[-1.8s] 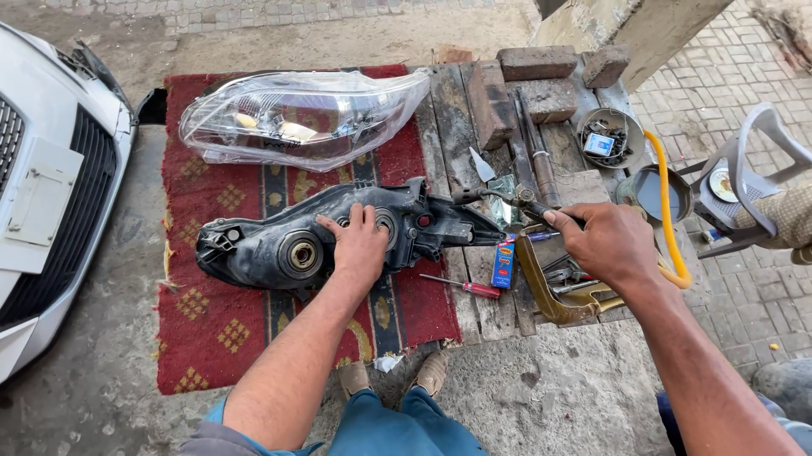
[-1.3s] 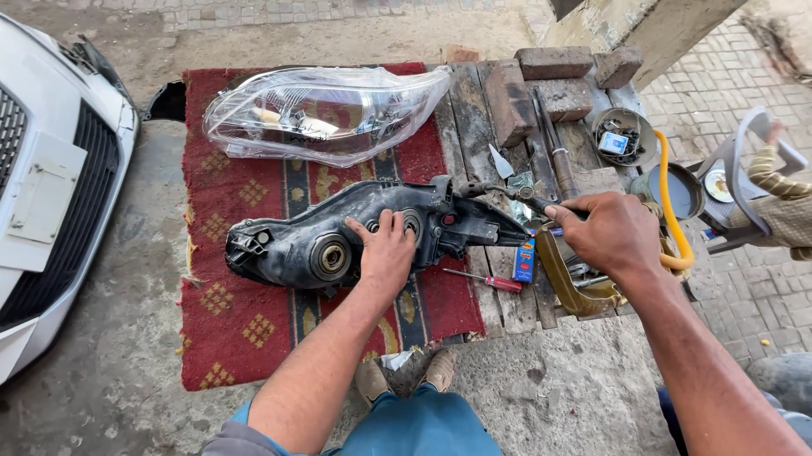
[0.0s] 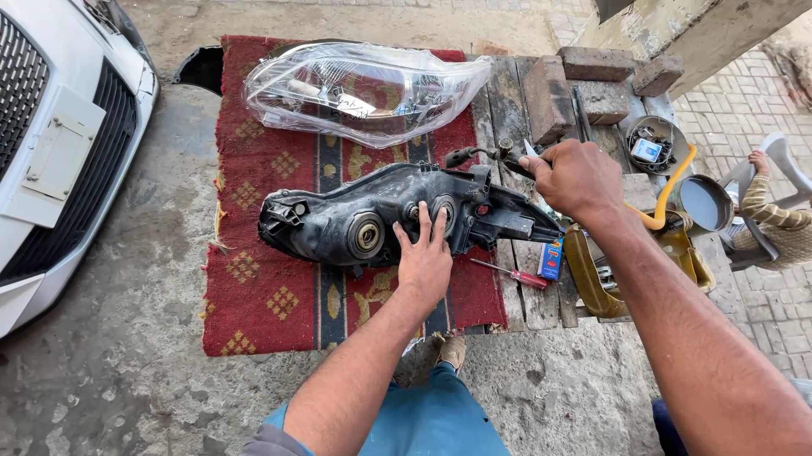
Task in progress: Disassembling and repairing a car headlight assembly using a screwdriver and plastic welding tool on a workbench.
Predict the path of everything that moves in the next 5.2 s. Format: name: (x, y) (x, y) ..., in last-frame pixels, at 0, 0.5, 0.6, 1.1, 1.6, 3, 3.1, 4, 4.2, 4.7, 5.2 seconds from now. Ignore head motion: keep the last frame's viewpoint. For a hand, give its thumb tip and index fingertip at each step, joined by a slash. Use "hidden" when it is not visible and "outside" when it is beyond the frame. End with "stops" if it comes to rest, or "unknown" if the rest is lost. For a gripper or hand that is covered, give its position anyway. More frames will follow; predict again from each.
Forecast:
gas torch with yellow hose: (518, 163) (489, 144) (480, 144) (501, 142) (495, 139) (391, 172) (381, 173) (319, 179) (328, 177) (369, 177) (404, 176)
left hand: (436, 264)/(439, 242) (433, 268)/(436, 246) (432, 268)/(437, 247) (429, 271)/(437, 247) (433, 281)/(438, 257) (427, 275)/(434, 251) (428, 276)/(433, 253) (432, 280)/(441, 266) (432, 281)/(440, 266) (429, 279)/(433, 261) (427, 276)/(431, 256)
right hand: (525, 161)/(530, 170) (501, 142)/(502, 147) (492, 140)/(493, 145) (511, 137)/(526, 156) (498, 130)/(532, 159) (403, 169)/(409, 176) (395, 171)/(401, 177) (333, 183)/(343, 179) (342, 179)/(353, 177) (383, 180)/(394, 184) (416, 175)/(427, 178)

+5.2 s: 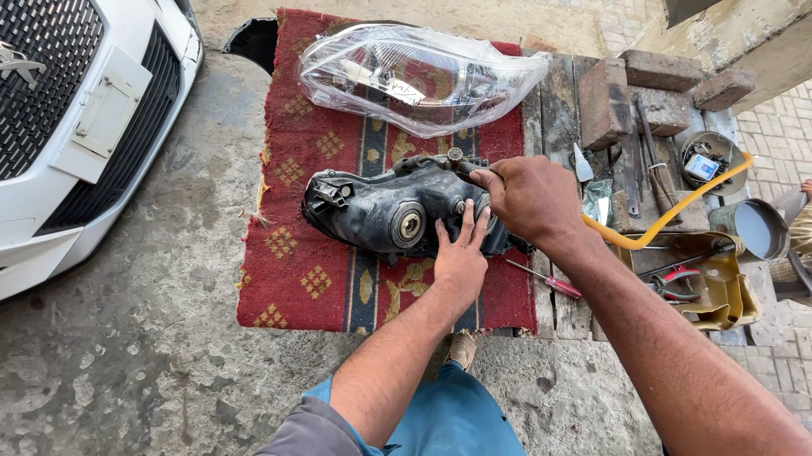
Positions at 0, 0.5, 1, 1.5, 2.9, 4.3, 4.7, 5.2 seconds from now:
black headlight housing assembly: (436, 212) (438, 207) (442, 207) (448, 206) (450, 157) (483, 81) (440, 154) (419, 178)
gas torch with yellow hose: (464, 168) (508, 156) (568, 155) (624, 170) (754, 160) (776, 168) (698, 184) (580, 199)
left hand: (465, 272)/(470, 252) (484, 265)/(487, 239) (501, 238)/(503, 214) (492, 233)/(491, 213) (468, 173)/(453, 156) (505, 87)/(473, 81) (436, 144)/(413, 156) (414, 171)/(397, 189)
right hand: (478, 169)/(486, 173) (517, 157)/(527, 173) (582, 151)/(587, 171) (642, 167)/(634, 181) (769, 168)/(777, 162) (793, 182)/(806, 164) (718, 198)/(724, 179) (600, 211)/(602, 203)

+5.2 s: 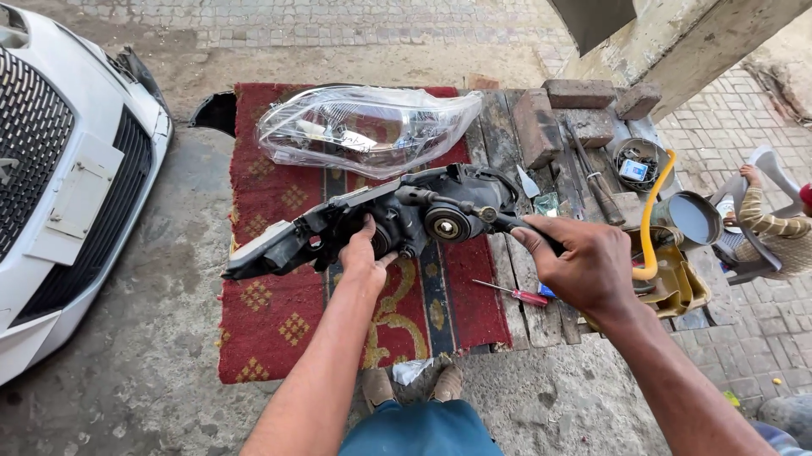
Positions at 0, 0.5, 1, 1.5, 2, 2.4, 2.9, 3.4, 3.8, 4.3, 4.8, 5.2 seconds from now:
black headlight housing assembly: (378, 219) (375, 219) (374, 216) (376, 213) (378, 211) (376, 211) (371, 208) (369, 205) (374, 201) (397, 198) stops
gas torch with yellow hose: (502, 222) (509, 216) (535, 205) (578, 197) (586, 198) (597, 208) (614, 217) (621, 229) (622, 247) (610, 265) (566, 287) (574, 281)
left hand: (370, 214)/(360, 232) (365, 212)/(356, 229) (362, 208)/(353, 227) (364, 202)/(359, 220) (364, 201)/(359, 219) (364, 198)/(357, 216) (355, 199)/(349, 220) (355, 194)/(348, 219) (360, 190)/(348, 215) (386, 182)/(365, 209) stops
right hand: (520, 229)/(522, 222) (528, 226)/(529, 218) (549, 213)/(553, 204) (594, 207)/(598, 196) (602, 205)/(606, 195) (612, 216)/(617, 207) (628, 225)/(633, 223) (634, 238)/(638, 235) (638, 257)/(641, 252) (623, 279)/(630, 270) (577, 308)/(581, 284) (584, 307)/(593, 285)

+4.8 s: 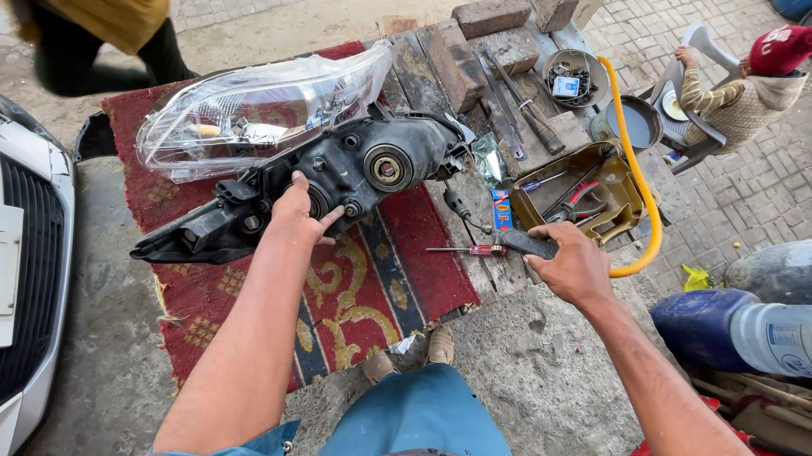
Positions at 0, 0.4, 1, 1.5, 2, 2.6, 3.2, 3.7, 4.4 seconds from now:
gas torch with yellow hose: (514, 239) (520, 231) (492, 242) (465, 243) (464, 245) (464, 248) (520, 239) (555, 212) (570, 147)
left hand: (297, 174)/(287, 207) (295, 175)/(285, 207) (296, 173)/(287, 206) (296, 175)/(288, 205) (296, 177)/(289, 206) (296, 176)/(288, 206) (297, 175)/(288, 204) (295, 175)/(288, 206) (298, 171)/(301, 195)
right hand: (529, 259)/(527, 233) (535, 256)/(539, 230) (511, 263)/(511, 240) (484, 263)/(481, 240) (484, 265)/(480, 242) (485, 268)/(482, 245) (539, 261)/(540, 238) (573, 233)/(576, 218) (588, 153)/(592, 147)

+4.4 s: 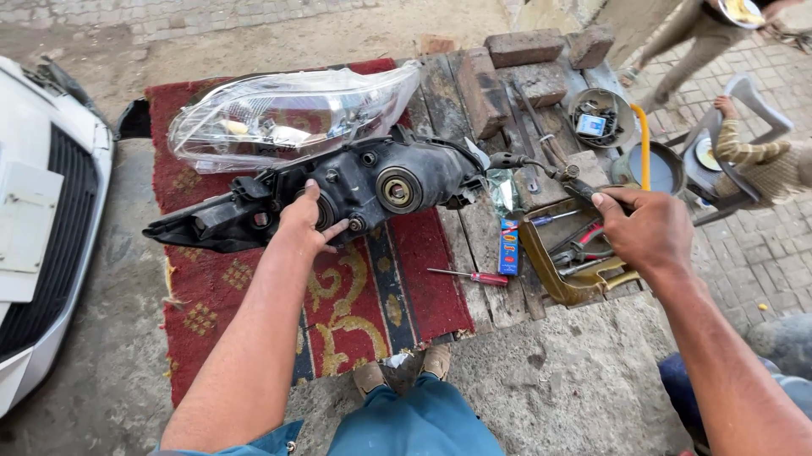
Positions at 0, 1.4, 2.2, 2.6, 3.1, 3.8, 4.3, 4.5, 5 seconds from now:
gas torch with yellow hose: (579, 189) (471, 110) (531, 122) (547, 137) (568, 174) (568, 233) (570, 254) (567, 270) (539, 287)
right hand: (595, 197)/(601, 191) (492, 107)/(490, 105) (554, 120)/(556, 120) (571, 135)/(573, 134) (586, 183)/(593, 171) (578, 255)/(589, 236) (582, 279)/(594, 255) (582, 294)/(593, 268) (556, 309)/(561, 281)

